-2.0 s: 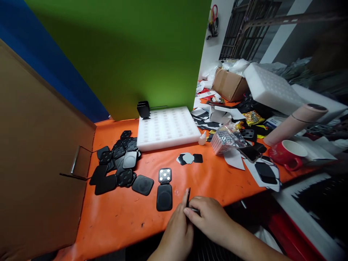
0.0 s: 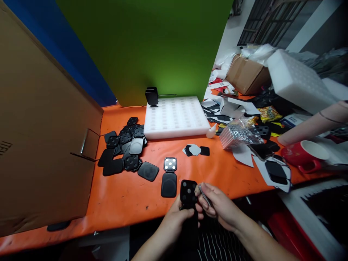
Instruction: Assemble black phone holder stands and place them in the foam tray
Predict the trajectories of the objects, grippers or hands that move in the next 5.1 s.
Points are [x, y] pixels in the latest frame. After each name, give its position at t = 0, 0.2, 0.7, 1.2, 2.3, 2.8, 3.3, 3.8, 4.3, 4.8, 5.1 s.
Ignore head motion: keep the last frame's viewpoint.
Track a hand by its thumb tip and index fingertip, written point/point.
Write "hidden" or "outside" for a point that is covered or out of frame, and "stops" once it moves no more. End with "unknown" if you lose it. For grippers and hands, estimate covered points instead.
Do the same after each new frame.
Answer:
black folding phone holder: [189, 203] [188, 202] [192, 204] [191, 204] [199, 202] [203, 198] [194, 200] [194, 191] [193, 188] [194, 188] [195, 191]
silver rod of stacked magnets: [205, 197] [205, 201] [194, 203] [213, 193] [213, 202] [218, 193] [208, 187] [198, 191] [198, 192] [196, 197] [200, 203]
left hand: [196, 211]/[196, 197] [193, 212]/[193, 195] [196, 223]/[199, 205] [194, 218]/[196, 198] [190, 199]/[193, 198] [180, 194]/[182, 201] [199, 211]/[200, 192] [192, 206]/[194, 181] [192, 202]/[191, 179] [195, 205]/[191, 178] [198, 207]/[194, 182]
right hand: [202, 183]/[197, 195] [201, 186]/[195, 197] [199, 205]/[193, 209] [206, 193]/[206, 197] [205, 200]/[210, 209] [209, 191]/[217, 203] [204, 185]/[205, 193] [200, 194]/[196, 195] [192, 198]/[198, 199] [195, 200]/[198, 205] [194, 202]/[200, 211]

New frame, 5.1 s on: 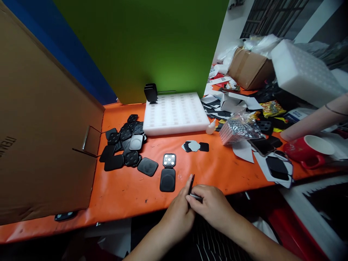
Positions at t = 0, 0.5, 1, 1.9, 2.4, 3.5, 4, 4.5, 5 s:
black folding phone holder: [191, 186] [185, 189] [191, 211] [176, 185] [169, 179] [171, 167] stops
black folding phone holder: [142, 165] [142, 165] [142, 165] [142, 165] [142, 165] [137, 191] [171, 197] [177, 194] [178, 183]
silver rod of stacked magnets: [196, 196] [195, 186] [209, 213] [207, 196] [199, 178] hidden [197, 181] [189, 170] [183, 174]
left hand: [194, 201]/[191, 177] [189, 195]/[193, 182] [191, 214]/[199, 200] [188, 181]/[191, 173] [183, 186]/[182, 165] [130, 193]/[139, 194] [148, 207]/[172, 196] [181, 198]/[183, 179] [182, 193]/[180, 174]
right hand: [190, 196]/[196, 204] [197, 182]/[200, 198] [199, 192]/[201, 205] [204, 180]/[201, 190] [193, 177]/[193, 168] unknown

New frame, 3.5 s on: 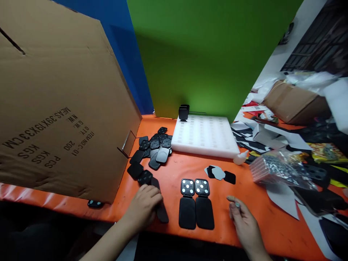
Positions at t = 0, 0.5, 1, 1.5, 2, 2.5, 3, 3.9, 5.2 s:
black folding phone holder: [159, 203] [197, 224] [203, 224] [206, 212] [228, 212] [223, 206] [222, 208] [235, 205] [235, 205]
black folding phone holder: [139, 174] [139, 174] [139, 174] [139, 174] [139, 174] [139, 174] [139, 174] [151, 177] [212, 207]
silver rod of stacked magnets: hidden [225, 216] [216, 200] [209, 202] [241, 200] [243, 193] [243, 197] [246, 192] [215, 213]
left hand: [153, 203]/[160, 207] [175, 226]/[196, 223] [205, 229]/[207, 208] [207, 225]/[204, 201] [215, 232]/[218, 209] [228, 238]/[228, 208] [223, 241]/[230, 214] [147, 180]/[149, 182] [196, 229]/[204, 197]

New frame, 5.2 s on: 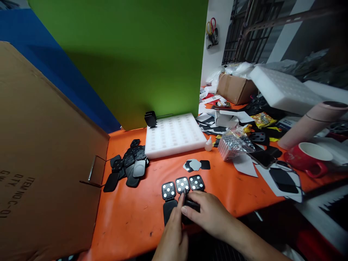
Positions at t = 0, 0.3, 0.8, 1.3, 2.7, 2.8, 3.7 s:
black folding phone holder: [184, 202] [186, 202] [188, 203] [190, 213] [184, 218] [184, 219] [182, 215]
silver rod of stacked magnets: [192, 205] [194, 206] hidden hidden [198, 217] [198, 217] [198, 228]
left hand: [183, 229]/[182, 195] [184, 231]/[185, 197] [191, 221]/[185, 195] [185, 241]/[189, 202] [186, 229]/[186, 202] [185, 230]/[188, 204] [184, 217]/[186, 210]
right hand: [185, 209]/[186, 208] [187, 211]/[186, 212] [189, 212]/[188, 213] [194, 203]/[197, 218] [195, 203]/[190, 216] [195, 205]/[190, 216] [194, 217]/[192, 227]

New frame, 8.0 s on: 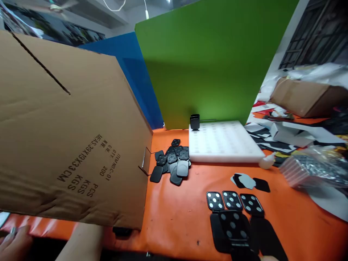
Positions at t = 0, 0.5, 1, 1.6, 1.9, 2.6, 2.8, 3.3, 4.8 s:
black folding phone holder: hidden hidden [236, 233] [249, 243] [259, 251] outside outside [251, 251] [213, 231]
silver rod of stacked magnets: hidden hidden [271, 249] outside outside hidden hidden hidden hidden
green and black utility knife: hidden hidden hidden [265, 245] [280, 257] outside outside outside [319, 256]

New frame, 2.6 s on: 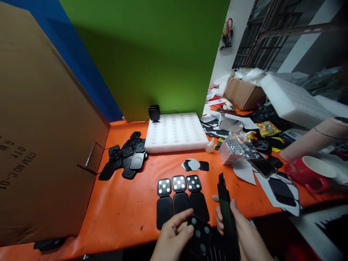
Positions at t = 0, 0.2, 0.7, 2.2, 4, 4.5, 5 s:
black folding phone holder: [199, 239] [193, 234] [182, 224] [155, 216] [150, 209] stops
green and black utility knife: [227, 215] [225, 216] [205, 225] [222, 214] hidden hidden hidden
left hand: [196, 226]/[191, 208] [192, 225]/[192, 223] [182, 228]/[188, 207] [156, 198]/[154, 190] unknown
right hand: [231, 201]/[219, 203] [219, 210]/[213, 221] [209, 242]/[201, 211] [222, 207]/[215, 216] unknown

